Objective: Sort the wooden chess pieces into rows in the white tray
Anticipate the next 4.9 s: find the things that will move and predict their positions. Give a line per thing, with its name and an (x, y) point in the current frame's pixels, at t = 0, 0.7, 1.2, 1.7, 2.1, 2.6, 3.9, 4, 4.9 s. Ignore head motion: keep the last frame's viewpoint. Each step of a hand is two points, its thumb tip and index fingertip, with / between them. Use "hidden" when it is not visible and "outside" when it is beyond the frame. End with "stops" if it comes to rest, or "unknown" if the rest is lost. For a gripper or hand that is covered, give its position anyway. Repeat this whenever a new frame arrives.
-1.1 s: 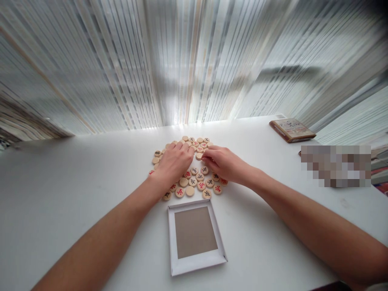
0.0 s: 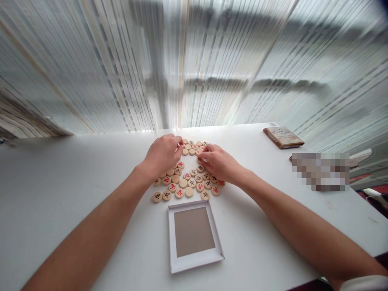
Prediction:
left hand: (182, 145)/(182, 149) (180, 158)/(177, 159) (182, 156)/(176, 161) (182, 151)/(178, 159) (168, 154)/(167, 157) (174, 161)/(170, 163) (175, 158)/(172, 164) (175, 156)/(173, 163) (174, 153)/(172, 156)
right hand: (201, 160)/(199, 162) (203, 156)/(205, 163) (208, 151)/(209, 155) (216, 149)/(217, 153) (225, 154)/(225, 159) (226, 157)/(224, 160) (217, 168)/(217, 171) (218, 167)/(218, 171) (224, 168)/(230, 170)

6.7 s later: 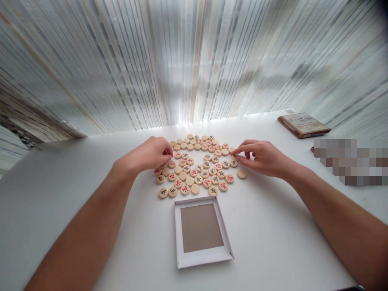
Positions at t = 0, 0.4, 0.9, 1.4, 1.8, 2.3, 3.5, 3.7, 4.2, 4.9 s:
round wooden chess piece with red character: hidden hidden (232, 150) (232, 150) (232, 150) (232, 150) (235, 152) (233, 152) (226, 145) (225, 145)
left hand: (168, 160)/(170, 164) (161, 163)/(160, 164) (168, 165)/(166, 165) (170, 166)/(167, 167) (167, 162)/(166, 165) (162, 156)/(165, 155) (166, 155)/(165, 160) (166, 155)/(164, 160) (165, 154)/(163, 158) (167, 149)/(169, 147)
right hand: (237, 157)/(232, 158) (237, 160)/(233, 160) (237, 154)/(236, 158) (236, 158)/(242, 160) (238, 174)/(247, 174) (242, 146)/(239, 146) (236, 148)/(233, 154) (235, 147)/(232, 150) (226, 154)/(223, 150) (228, 149)/(230, 155)

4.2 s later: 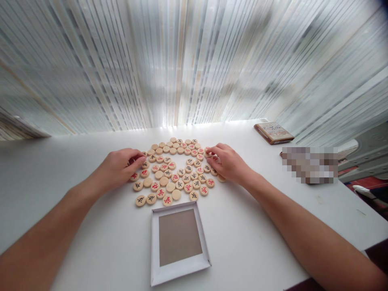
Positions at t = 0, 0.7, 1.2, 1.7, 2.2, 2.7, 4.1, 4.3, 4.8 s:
wooden chess piece with black 将 character: hidden hidden hidden hidden hidden (179, 154) (163, 198) (165, 205) (169, 218)
left hand: (145, 159)/(143, 163) (147, 154)/(150, 151) (158, 158)/(156, 158) (153, 158)/(156, 158) (158, 162)/(157, 162) (154, 157)/(157, 159) (167, 204)/(171, 193) (169, 210)/(172, 194) (174, 226)/(174, 212)
right hand: (208, 159)/(205, 155) (210, 154)/(211, 160) (210, 153)/(211, 159) (179, 153)/(178, 157) (178, 154)/(178, 158) (181, 153)/(177, 156) (159, 210)/(163, 193) (162, 215)/(166, 202) (165, 216)/(176, 217)

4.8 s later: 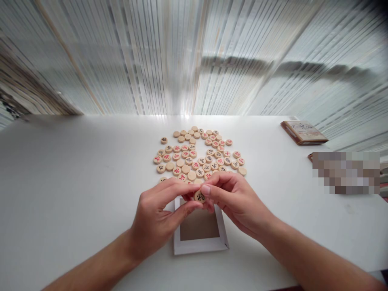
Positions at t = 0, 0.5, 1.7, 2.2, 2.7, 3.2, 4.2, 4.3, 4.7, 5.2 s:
wooden chess piece with black 将 character: (199, 196) (196, 194) hidden (200, 196) (205, 198) (200, 199) (197, 189) stops
left hand: (202, 204)/(204, 192) (200, 206)/(201, 186) (200, 207)/(211, 196) (198, 204)/(205, 189) (199, 206)/(209, 195) (198, 207)/(206, 193) (199, 197)/(198, 181) (201, 197)/(197, 181) (198, 192)/(196, 185) (198, 194)/(201, 190)
right hand: (199, 193)/(206, 196) (199, 204)/(196, 190) (197, 213)/(206, 199) (199, 210)/(201, 193) (198, 219)/(207, 200) (202, 199)/(202, 200) (197, 198)/(195, 177) (196, 202)/(195, 176) (198, 201)/(194, 179) (199, 194)/(199, 198)

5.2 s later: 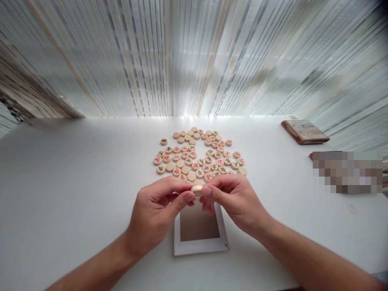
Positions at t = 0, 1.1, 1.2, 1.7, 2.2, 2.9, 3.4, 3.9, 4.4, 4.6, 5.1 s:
wooden chess piece with black 将 character: (198, 190) hidden hidden (200, 197) (201, 195) (197, 188) (197, 189) (194, 202) (184, 202) (182, 201) (181, 199)
left hand: (196, 194)/(200, 191) (201, 206)/(210, 195) (202, 206)/(212, 194) (200, 205)/(207, 189) (199, 205)/(204, 187) (195, 191)/(197, 182) (197, 194)/(194, 181) (174, 177)/(179, 177) (175, 182)/(180, 187) stops
right hand: (197, 195)/(198, 198) (191, 209)/(202, 202) (193, 203)/(203, 203) (196, 203)/(202, 200) (200, 196)/(200, 198) (196, 197)/(192, 188) (196, 197)/(192, 186) (193, 208)/(191, 204) (185, 206)/(183, 206) (185, 205)/(182, 207) (183, 202)/(181, 204)

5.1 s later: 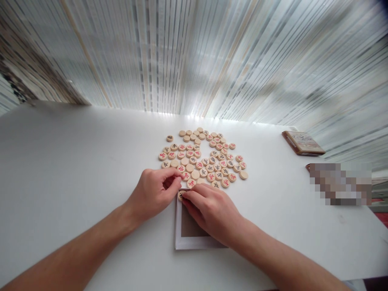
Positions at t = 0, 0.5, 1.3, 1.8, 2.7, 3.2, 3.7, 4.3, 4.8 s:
wooden chess piece with red 帅 character: (239, 158) (239, 158) (239, 158) (247, 153) (194, 173) (196, 181) (199, 184) (203, 188) (198, 185)
left hand: (180, 179)/(183, 184) (179, 173)/(180, 177) (170, 164)/(170, 164) (171, 165)/(173, 166) (191, 183)/(191, 175) (194, 182)/(197, 178) (198, 189)/(204, 182) (198, 194)/(210, 183) (195, 190)/(205, 178)
right hand: (186, 198)/(183, 200) (195, 195)/(193, 198) (237, 157)/(239, 155) (244, 151)/(250, 151) (190, 180)/(192, 172) (191, 196)/(198, 182) (197, 188)/(197, 187) (196, 200)/(198, 188) (198, 200)/(192, 177)

